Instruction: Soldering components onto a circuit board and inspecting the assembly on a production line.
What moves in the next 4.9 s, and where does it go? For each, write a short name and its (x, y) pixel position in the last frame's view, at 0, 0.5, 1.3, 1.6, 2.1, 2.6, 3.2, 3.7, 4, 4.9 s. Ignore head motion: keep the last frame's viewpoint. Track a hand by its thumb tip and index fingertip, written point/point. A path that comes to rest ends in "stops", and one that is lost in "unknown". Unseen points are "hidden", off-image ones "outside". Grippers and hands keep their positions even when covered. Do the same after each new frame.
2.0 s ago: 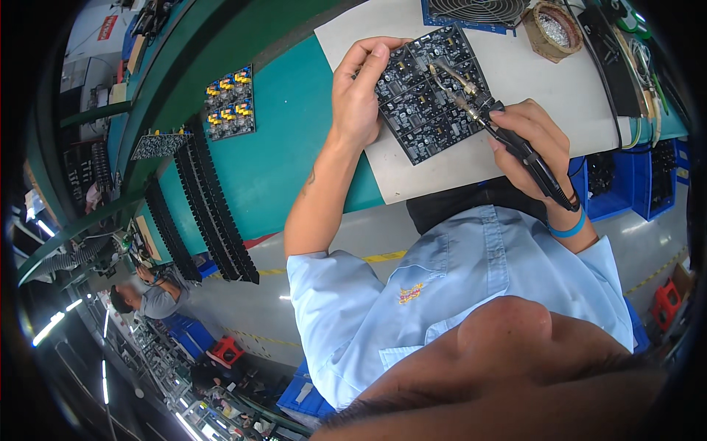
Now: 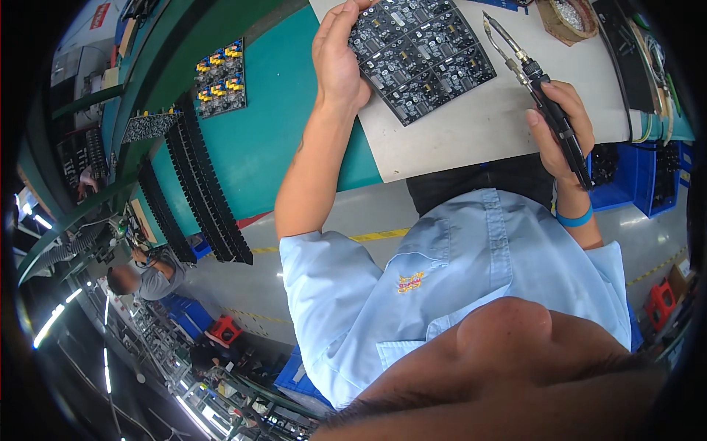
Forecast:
black soldering iron with solder feeder: (541, 97) (542, 98) (523, 140) (507, 155) (501, 156) (510, 156) (502, 154) (525, 142) (543, 132) (531, 105)
right hand: (528, 114)/(538, 85) (524, 112)/(537, 81) (518, 155)/(517, 130) (507, 170)/(501, 146) (502, 168)/(492, 145) (508, 172)/(500, 146) (502, 168)/(492, 143) unknown

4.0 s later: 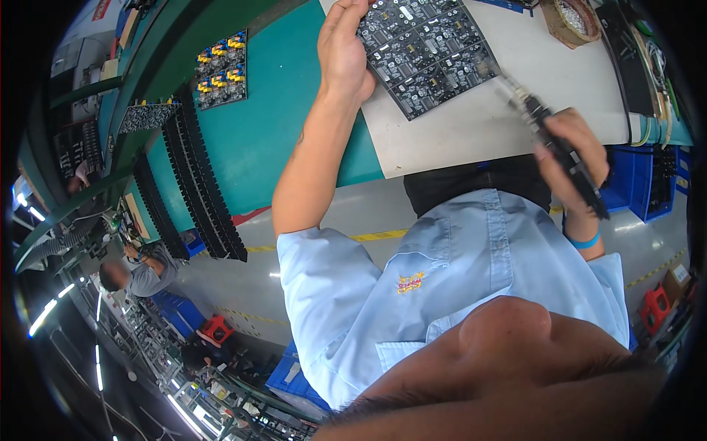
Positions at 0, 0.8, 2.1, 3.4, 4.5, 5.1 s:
black soldering iron with solder feeder: (548, 132) (537, 105) (530, 107) (524, 112) (503, 130) (502, 126)
left hand: outside outside outside outside (346, 2)/(383, 0) (342, 3)/(382, 1)
right hand: (536, 155)/(540, 125) (521, 125)/(532, 97) (517, 128)/(524, 97) (514, 133)/(516, 106) (501, 147)/(494, 119) (498, 142)/(491, 114)

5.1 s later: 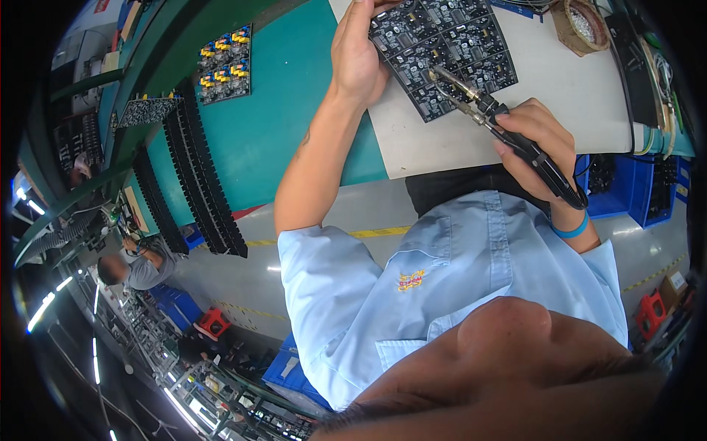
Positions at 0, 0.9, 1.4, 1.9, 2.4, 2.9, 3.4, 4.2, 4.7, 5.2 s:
black circuit board panel: (441, 54) (450, 56) (457, 57) (457, 56) (457, 55) (453, 55) (453, 55) (455, 54) stops
black soldering iron with solder feeder: (506, 131) (608, 107) (519, 140) (522, 138) (530, 131) (539, 120) (546, 112) (520, 117) (512, 112) (515, 111)
left hand: (348, 2)/(389, 0) outside outside outside outside outside outside (379, 2)/outside (382, 5)/outside unknown
right hand: (501, 147)/(496, 119) (582, 104)/(600, 82) (516, 155)/(512, 128) (516, 152)/(511, 127) (521, 148)/(520, 120) (525, 137)/(532, 110) (527, 128)/(539, 101) (515, 136)/(517, 106) (507, 128)/(503, 100) (510, 128)/(506, 97)

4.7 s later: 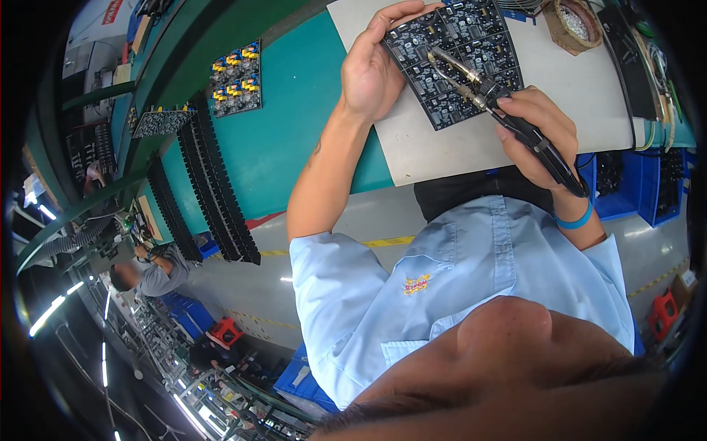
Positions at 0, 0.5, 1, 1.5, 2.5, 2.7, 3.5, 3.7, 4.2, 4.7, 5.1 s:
black soldering iron with solder feeder: (509, 116) (511, 114) (511, 110) (532, 113) (516, 117) (514, 116) (613, 100) (605, 102) (611, 104) stops
right hand: (506, 131)/(498, 104) (508, 131)/(501, 101) (508, 126)/(500, 97) (528, 130)/(525, 98) (512, 133)/(505, 106) (511, 132)/(503, 105) (588, 102)/(606, 85) (586, 101)/(605, 84) (587, 94)/(608, 80) (592, 94)/(613, 84) (593, 97)/(613, 87)

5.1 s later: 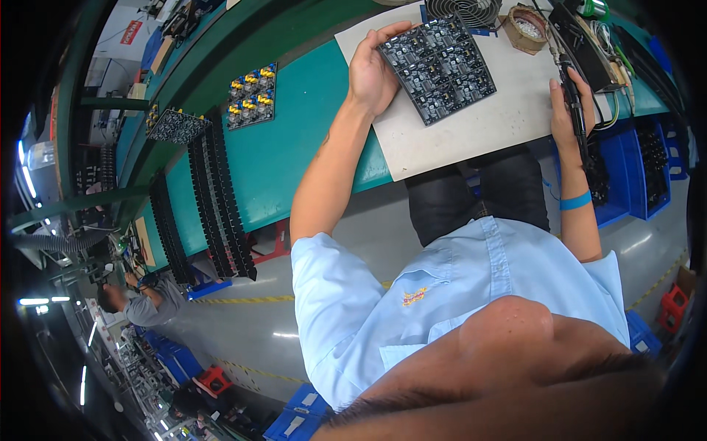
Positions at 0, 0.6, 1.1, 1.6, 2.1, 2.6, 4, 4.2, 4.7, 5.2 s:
black circuit board panel: (439, 68) (435, 70) (435, 76) (437, 79) (435, 78) (437, 75) (393, 72) (332, 51) outside outside
black soldering iron with solder feeder: (571, 87) (568, 88) (565, 91) (564, 90) (502, 114) (478, 118) (560, 79) stops
left hand: (372, 31)/(411, 25) (368, 35)/(404, 27) (367, 35)/(405, 29) (367, 36)/(404, 32) (367, 34)/(405, 25) (369, 35)/(406, 24) (344, 57)/(350, 47) (294, 65)/(293, 58) (327, 27)/(302, 22) (259, 96)/(233, 101)
right hand: (552, 84)/(566, 70) (552, 89)/(565, 75) (551, 96)/(562, 80) (553, 101)/(564, 84) (505, 132)/(498, 101) (479, 134)/(464, 108) (547, 85)/(557, 66) (546, 88)/(555, 67) stops

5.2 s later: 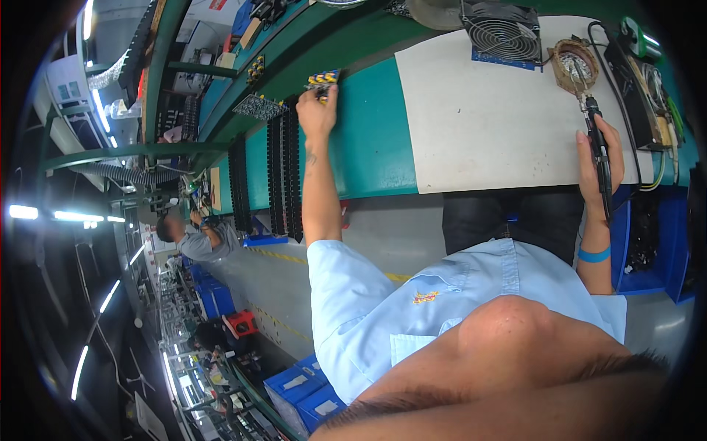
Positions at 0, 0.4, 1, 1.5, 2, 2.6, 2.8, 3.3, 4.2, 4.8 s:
black circuit board panel with yellow and blue components: (323, 85) (339, 80) (477, 117) (476, 116) (476, 116) (477, 116) (477, 115) (461, 117) stops
left hand: (333, 91)/(311, 91) (298, 91)/(320, 74) (440, 86)/(460, 86) (438, 82)/(460, 85) (441, 85)/(460, 82) (452, 101)/(465, 85) (454, 101)/(465, 86) (415, 63)/(453, 81) (404, 54)/(452, 73) (408, 56)/(452, 73)

